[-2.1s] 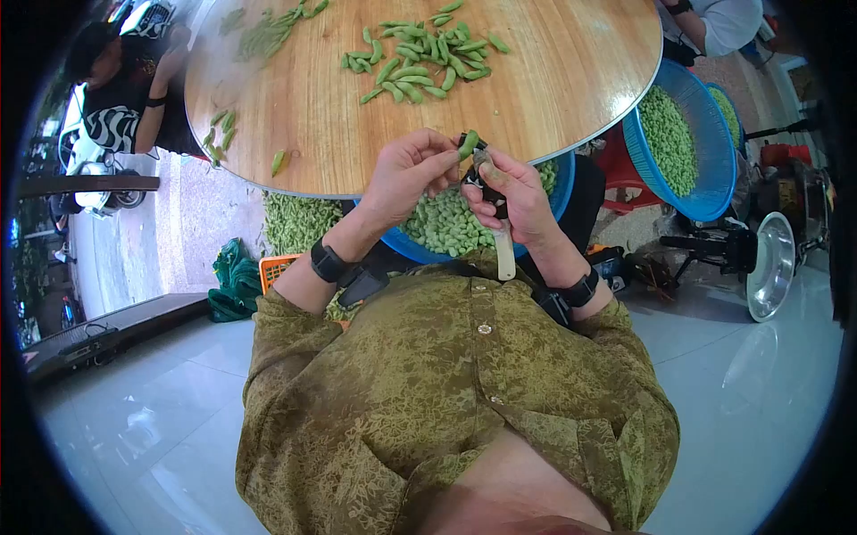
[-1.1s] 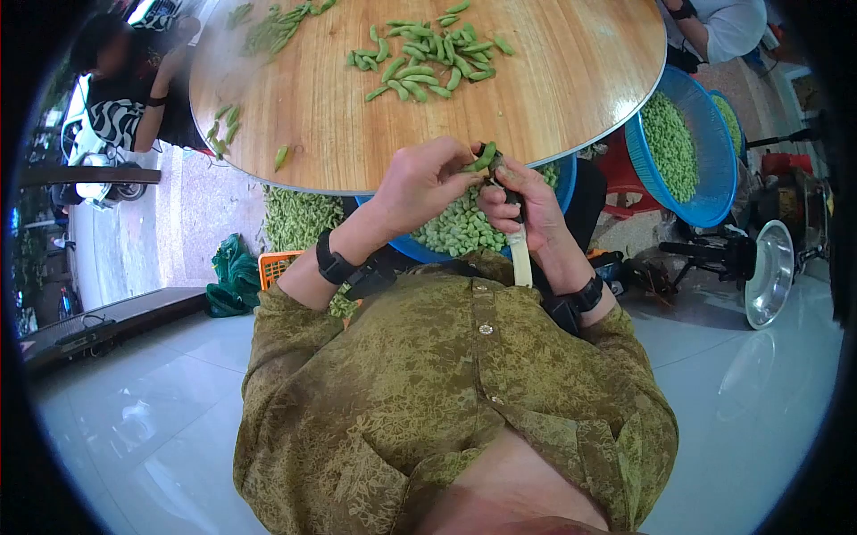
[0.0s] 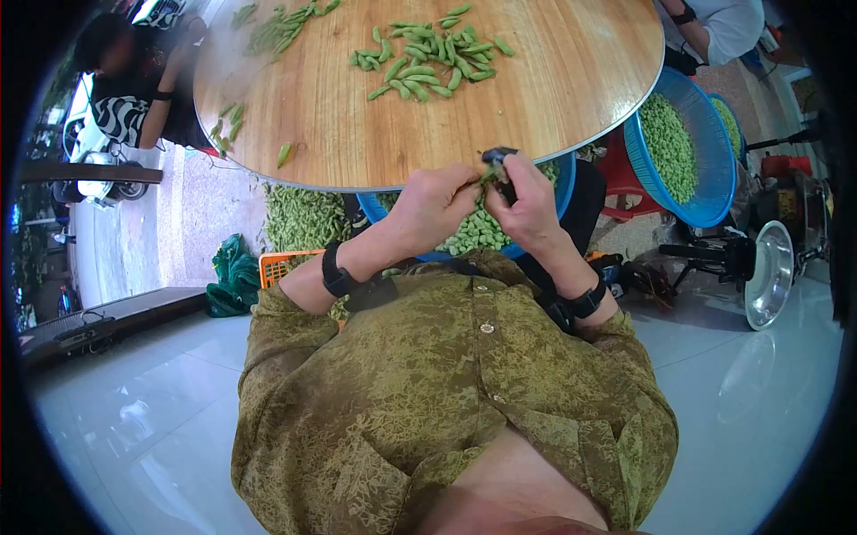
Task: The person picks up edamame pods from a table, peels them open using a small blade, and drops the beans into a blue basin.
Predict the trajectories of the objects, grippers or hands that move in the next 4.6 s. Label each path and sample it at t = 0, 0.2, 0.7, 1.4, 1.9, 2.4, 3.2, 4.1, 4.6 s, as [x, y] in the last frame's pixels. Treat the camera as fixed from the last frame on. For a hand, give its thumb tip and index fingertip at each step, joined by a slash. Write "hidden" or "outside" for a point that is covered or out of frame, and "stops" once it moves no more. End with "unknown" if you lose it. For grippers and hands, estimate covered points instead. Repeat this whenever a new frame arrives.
small blade with black wrap and pale handle: [505, 185] [494, 187] [475, 211] [487, 186] [475, 195] [503, 185] [499, 183] [503, 177] [515, 206]
green edamame pod: [487, 174] [480, 191] [467, 209] [457, 200] hidden hidden hidden hidden hidden
green edamame pod: [395, 68] [395, 68] [395, 68] [395, 68] [395, 68] [389, 64] [482, 149] [482, 167] [485, 183]
left hand: [477, 189]/[476, 183] [468, 204]/[471, 198] [466, 214]/[476, 220] [445, 208]/[449, 202] [337, 148]/[340, 140] [390, 73]/[382, 70] [464, 149]/[465, 143] [476, 183]/[474, 184] [475, 184]/[476, 196]
right hand: [490, 184]/[496, 160] [490, 193]/[494, 183] [480, 218]/[487, 211] [474, 195]/[476, 187] [460, 205]/[470, 195] [481, 168]/[476, 160] [480, 154]/[481, 152] [488, 179]/[490, 172] [497, 189]/[491, 183]

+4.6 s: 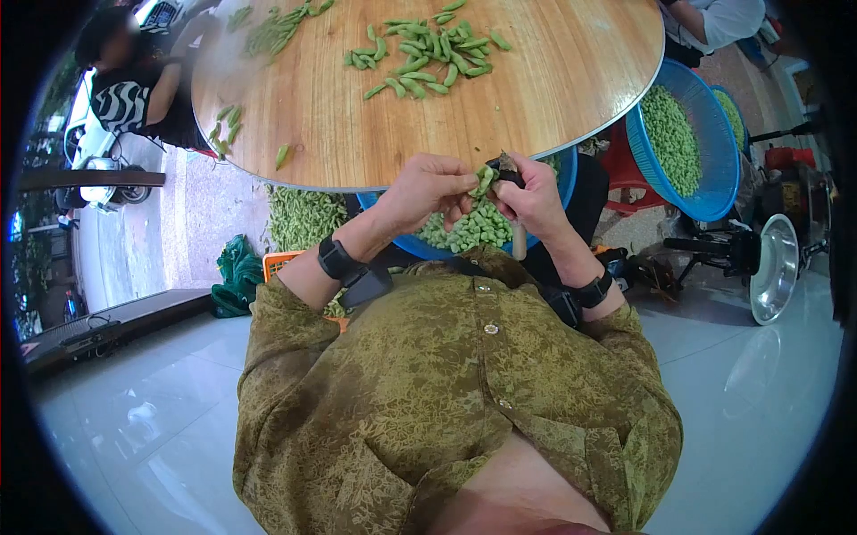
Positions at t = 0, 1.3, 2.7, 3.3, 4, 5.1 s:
small blade with black wrap and pale handle: [514, 203] [517, 202] [510, 199] [514, 213] [520, 213] [507, 178]
green edamame pod: [451, 75] [451, 75] [460, 103] [487, 145] [492, 144] [491, 171]
left hand: [473, 181]/[474, 194] [483, 212]/[484, 196] [447, 111]/[452, 108] [470, 152]/[472, 154] [475, 152]/[475, 153] [484, 183]/[480, 178]
right hand: [495, 186]/[489, 180] [501, 196]/[505, 187] [486, 180]/[466, 161] [508, 162]/[479, 142] [509, 154]/[488, 148] [492, 180]/[499, 158]

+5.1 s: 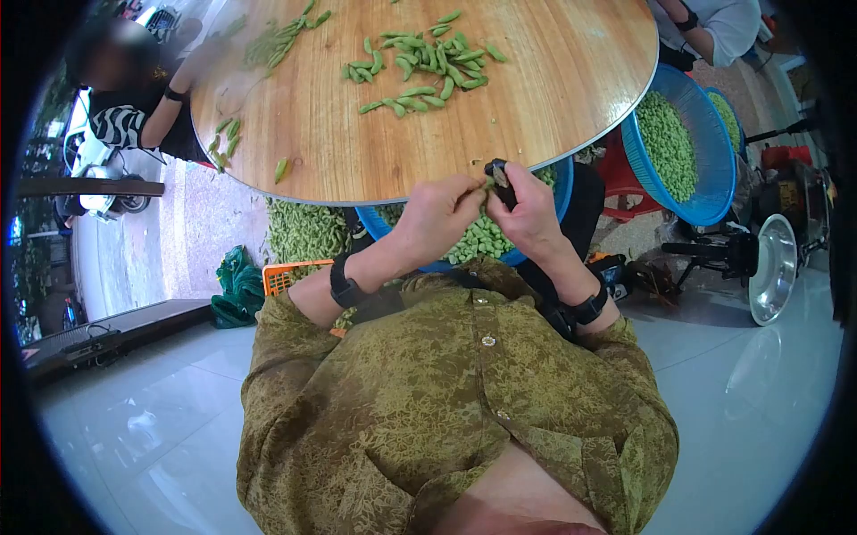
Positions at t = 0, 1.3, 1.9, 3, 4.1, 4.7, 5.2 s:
small blade with black wrap and pale handle: [503, 190] [478, 206] [506, 209] [493, 176] [482, 200] [502, 205] [498, 210]
green edamame pod: [418, 91] [418, 89] [483, 133] [479, 175] hidden hidden hidden
green edamame pod: [414, 103] [414, 103] [414, 103] [414, 103] [414, 103] [462, 131] [473, 156]
left hand: [481, 196]/[477, 191] [410, 101]/[407, 94] [468, 139]/[469, 150] [469, 170]/[473, 177] [380, 162]/[374, 155] [450, 135]/[452, 139] [464, 160]/[467, 160]
right hand: [489, 193]/[495, 171] [467, 217]/[482, 209] [500, 157]/[476, 150] [488, 197]/[480, 176] [471, 216]/[475, 203] [495, 159]/[475, 141] [486, 173]/[468, 147]

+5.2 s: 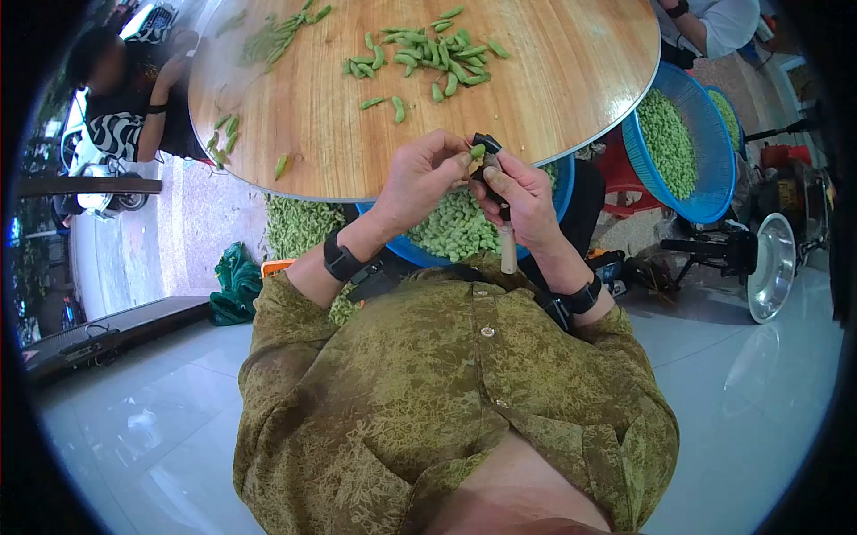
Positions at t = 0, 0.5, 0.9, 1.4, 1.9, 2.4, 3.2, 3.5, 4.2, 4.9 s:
small blade with black wrap and pale handle: [502, 209] [496, 182] [523, 235] [518, 236] [514, 230] [504, 197] [515, 216] [506, 212] [507, 217] [519, 228]
green edamame pod: [477, 154] [482, 185] [488, 182] [486, 182] [485, 183] [485, 194] hidden hidden hidden hidden
green edamame pod: [437, 92] [437, 92] [437, 92] [437, 92] [437, 92] [437, 92] [443, 98] [482, 149] [483, 164] [497, 189]
left hand: [467, 158]/[470, 158] [474, 175]/[478, 177] [483, 196]/[486, 177] [479, 191]/[482, 185] [475, 188]/[477, 186] [477, 202]/[474, 199] [430, 103]/[437, 92] [471, 163]/[472, 156] [475, 174]/[475, 173] [485, 193]/[486, 193]
right hand: [490, 171]/[472, 144] [494, 196]/[488, 175] [507, 192]/[490, 191] [503, 200]/[479, 178] [499, 200]/[480, 185] [490, 209]/[483, 187] [506, 184]/[495, 196] [505, 166]/[480, 148] [496, 178]/[477, 167] [508, 198]/[492, 196]

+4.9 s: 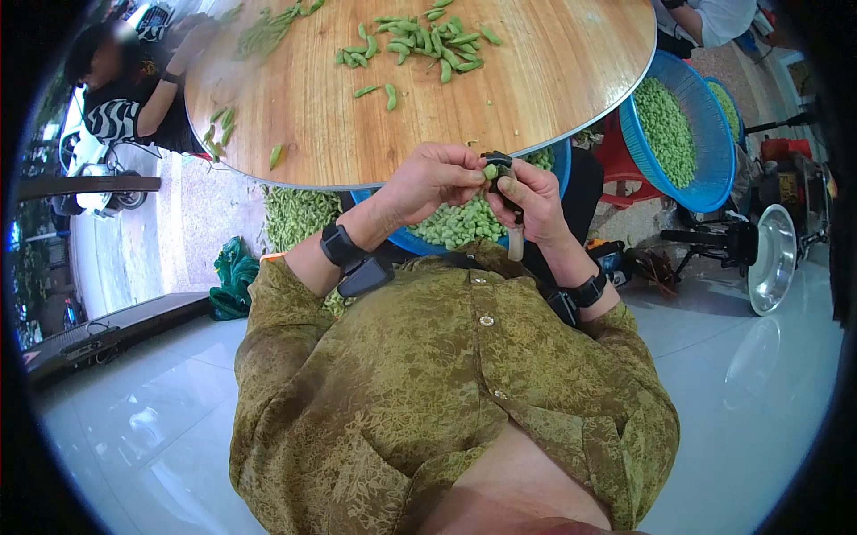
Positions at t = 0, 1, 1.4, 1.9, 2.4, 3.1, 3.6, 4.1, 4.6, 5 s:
small blade with black wrap and pale handle: [513, 210] [484, 203] [490, 192] [496, 199] [500, 195] [507, 201] [507, 204] [508, 205] [502, 216] [499, 217]
green edamame pod: [391, 96] [391, 96] [396, 99] [472, 136] [474, 143] [478, 158] [480, 167] [458, 161] [471, 167] [471, 169]
left hand: [478, 175]/[479, 175] [363, 210]/[367, 199] [387, 104]/[397, 90] [462, 138]/[464, 144] [463, 145]/[465, 146] [474, 163]/[482, 152] [469, 165]/[477, 161] [460, 167]/[464, 164] [462, 173]/[466, 176] [464, 176]/[465, 177]
right hand: [501, 180]/[485, 178] [469, 213]/[481, 205] [476, 204]/[488, 198] [485, 153]/[464, 129] [484, 161]/[467, 136] [494, 162]/[487, 161] [491, 171]/[483, 173] [487, 195]/[480, 183] [488, 184]/[467, 177] [486, 185]/[461, 173]

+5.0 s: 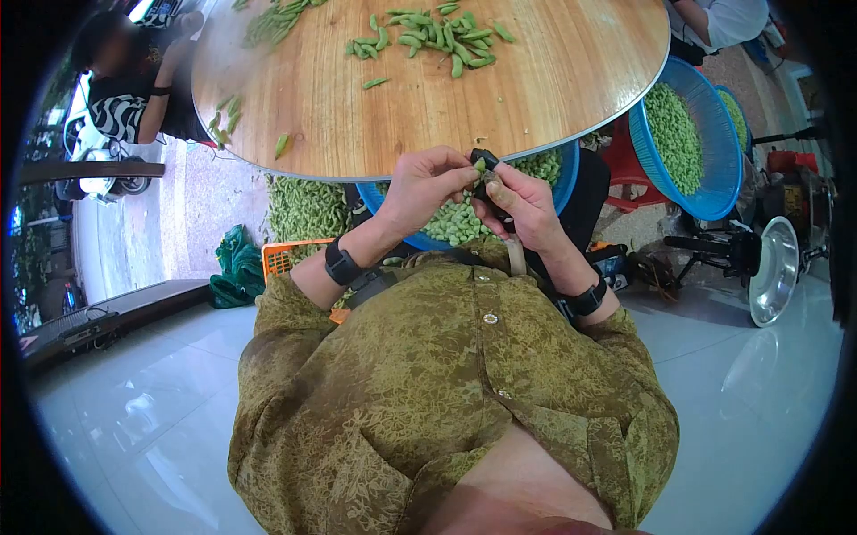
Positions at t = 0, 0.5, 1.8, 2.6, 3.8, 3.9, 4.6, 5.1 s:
small blade with black wrap and pale handle: [506, 217] [510, 214] [488, 197] [523, 191] [525, 207] [523, 208] [512, 172] [499, 185]
green edamame pod: [457, 66] [457, 66] [455, 68] [503, 129] [497, 149] [495, 148] [492, 163] [434, 198]
left hand: [472, 173]/[473, 174] [470, 179]/[473, 180] [446, 71]/[457, 62] [489, 137]/[493, 139] [486, 157]/[485, 153] [481, 163]/[484, 150] [479, 172]/[477, 176] [416, 203]/[414, 198]
right hand: [495, 183]/[469, 171] [495, 189]/[477, 177] [474, 207]/[489, 201] [521, 144]/[496, 123] [518, 153]/[493, 145] [515, 155]/[492, 148] [496, 172]/[505, 146] [492, 188]/[500, 180]

